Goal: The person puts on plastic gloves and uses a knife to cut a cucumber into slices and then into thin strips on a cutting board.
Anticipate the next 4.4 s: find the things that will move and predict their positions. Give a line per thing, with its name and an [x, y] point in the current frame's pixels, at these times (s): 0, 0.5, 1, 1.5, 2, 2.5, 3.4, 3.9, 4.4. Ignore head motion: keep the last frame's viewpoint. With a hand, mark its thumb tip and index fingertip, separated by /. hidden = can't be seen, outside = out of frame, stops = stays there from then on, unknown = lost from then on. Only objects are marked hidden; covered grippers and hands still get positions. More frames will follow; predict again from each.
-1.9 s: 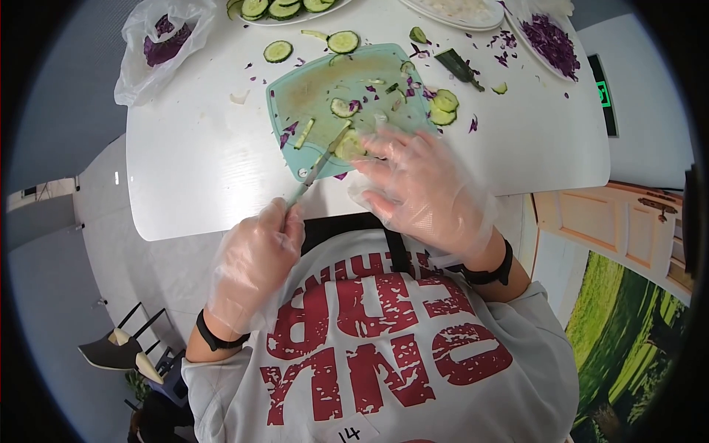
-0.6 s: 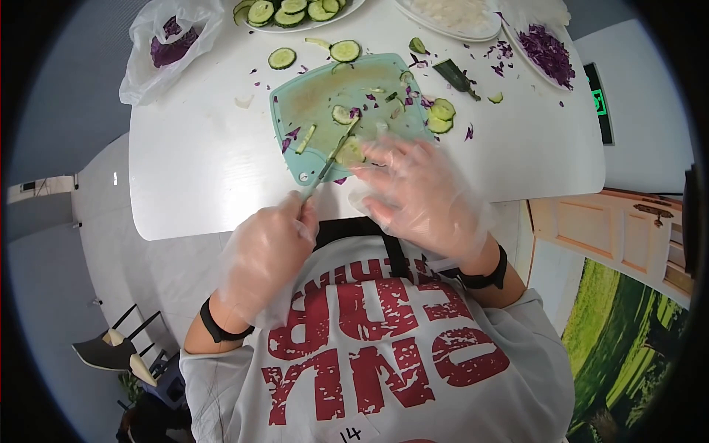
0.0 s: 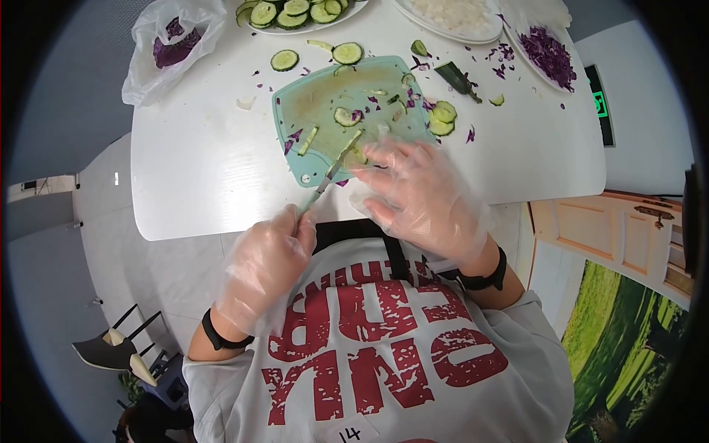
right hand: [372, 202]/[359, 171] [373, 202]/[359, 166] [372, 201]/[359, 166] [372, 202]/[357, 170] [371, 202]/[357, 168] [373, 202]/[358, 167] [372, 203]/[357, 171] [375, 197]/[357, 171] [378, 188]/[366, 166]

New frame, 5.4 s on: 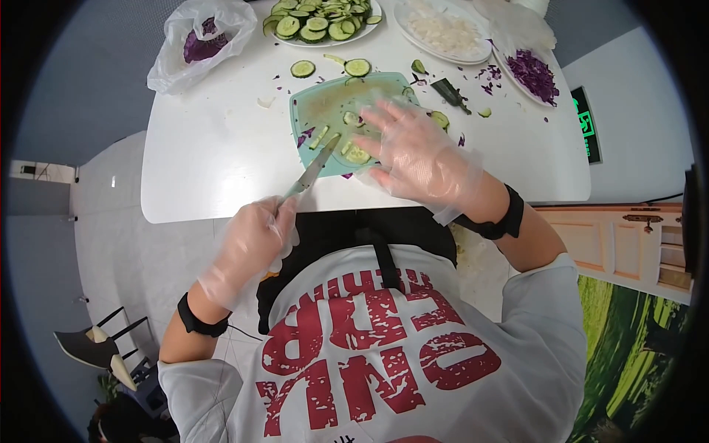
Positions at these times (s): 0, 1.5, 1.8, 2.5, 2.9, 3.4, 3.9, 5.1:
knife with teal handle: [309, 175] [315, 155] [313, 56] [280, 15] [284, 7] outside [282, 0] [295, 100]
thin cucumber strips: [333, 140] [354, 123] [348, 25] outside hidden hidden hidden hidden
left hand: [293, 198]/[283, 226] [276, 181]/[292, 191] [276, 101]/[292, 90] [275, 22]/[254, 32] [269, 22]/[252, 20] [266, 11]/[246, 20] [271, 11]/[249, 17] [268, 138]/[266, 125]
right hand: [377, 166]/[362, 139] [370, 166]/[355, 124] [367, 76]/[352, 28] [344, 12]/outside [349, 5]/outside [338, 7]/outside [335, 5]/outside [409, 89]/[391, 62]

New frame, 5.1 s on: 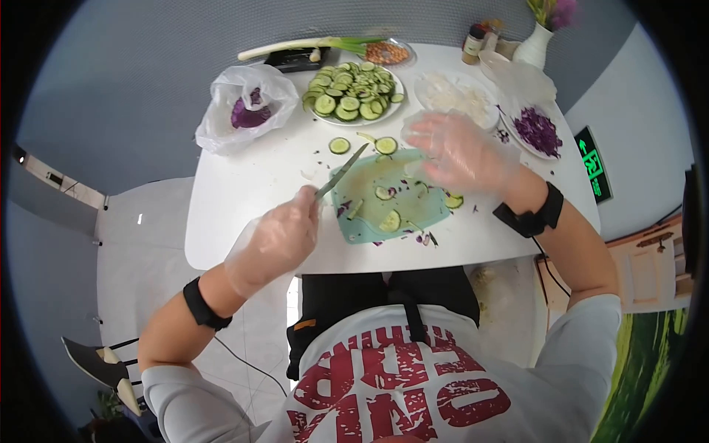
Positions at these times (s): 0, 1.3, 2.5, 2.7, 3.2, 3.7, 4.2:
knife with teal handle: [337, 177] [364, 235] [368, 233] [367, 238] [363, 241] [363, 240] [361, 228]
left hand: [315, 209]/[313, 197] [343, 267]/[341, 258] [352, 266]/[345, 259] [350, 269]/[342, 265] [342, 272]/[332, 267] [342, 275]/[333, 272] [351, 255]/[343, 259]
right hand: [429, 167]/[414, 144] [408, 264]/[400, 230] [409, 262]/[398, 227] [410, 260]/[401, 227] [406, 261]/[399, 228] stops

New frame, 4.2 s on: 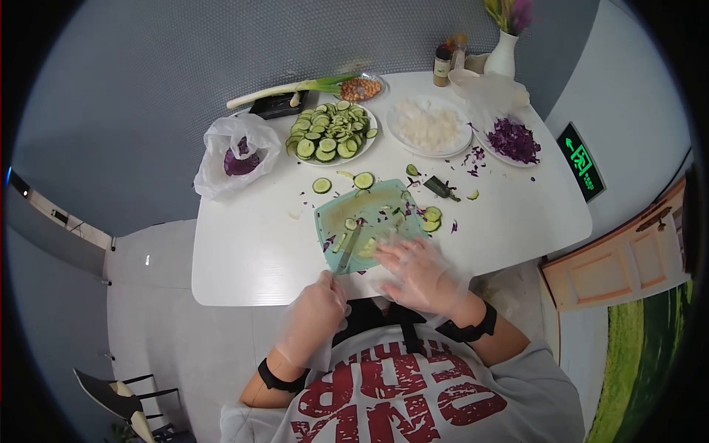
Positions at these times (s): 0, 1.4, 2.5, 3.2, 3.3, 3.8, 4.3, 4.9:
knife with teal handle: [345, 259] [333, 256] [308, 269] [319, 243] [319, 221] [312, 143] [296, 174] [343, 264]
pale cucumber strip: [339, 243] [339, 243] [339, 243] [343, 219] [342, 196] [324, 129] hidden hidden
left hand: [337, 285]/[331, 289] [324, 275]/[330, 289] [292, 282]/[294, 301] [307, 245]/[301, 276] [304, 228]/[301, 256] [305, 146]/[304, 170] [286, 191]/[290, 210] [327, 286]/[321, 291]
right hand: [384, 286]/[378, 253] [377, 285]/[376, 253] [378, 272]/[372, 241] [368, 263]/[351, 226] [363, 236]/[348, 196] [340, 136]/[326, 117] [369, 153]/[358, 130] [400, 270]/[382, 253]

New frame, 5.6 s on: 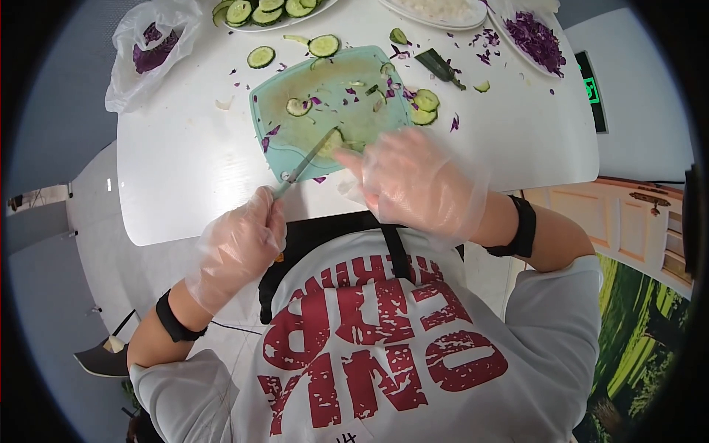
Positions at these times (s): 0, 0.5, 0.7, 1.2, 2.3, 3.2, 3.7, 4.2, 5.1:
knife with teal handle: [298, 169] [298, 170] [301, 165] [281, 161] [277, 154] [227, 5] [264, 113] [289, 163] [302, 177]
thin cucumber strips: hidden hidden hidden [318, 131] [313, 116] outside hidden hidden hidden
left hand: [274, 209]/[268, 204] [275, 209]/[266, 206] [280, 201]/[267, 204] [259, 199]/[255, 198] [252, 170]/[251, 200] [206, 30]/[212, 53] [238, 147]/[237, 165] [272, 196]/[263, 204] [284, 204]/[272, 208]
right hand: [369, 185]/[341, 155] [367, 178]/[336, 151] [365, 180]/[334, 153] [374, 146]/[360, 122] [349, 123]/[340, 117] outside [381, 110]/[362, 101] [378, 159]/[358, 147] [359, 169]/[366, 163]

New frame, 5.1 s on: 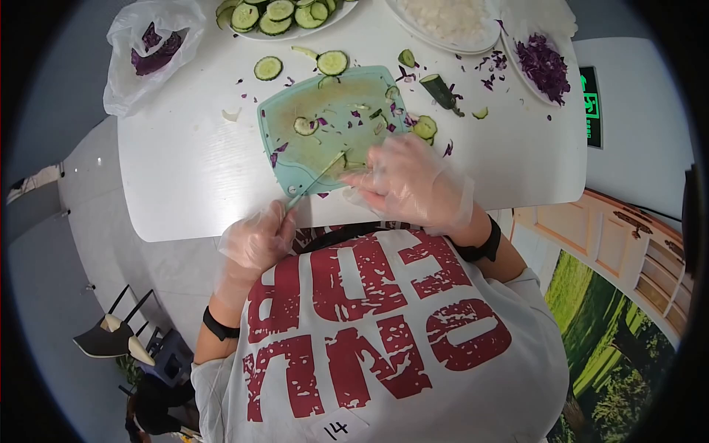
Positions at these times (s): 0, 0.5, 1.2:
right hand: [359, 191]/[365, 185] [363, 189]/[343, 179] [361, 187]/[347, 177]

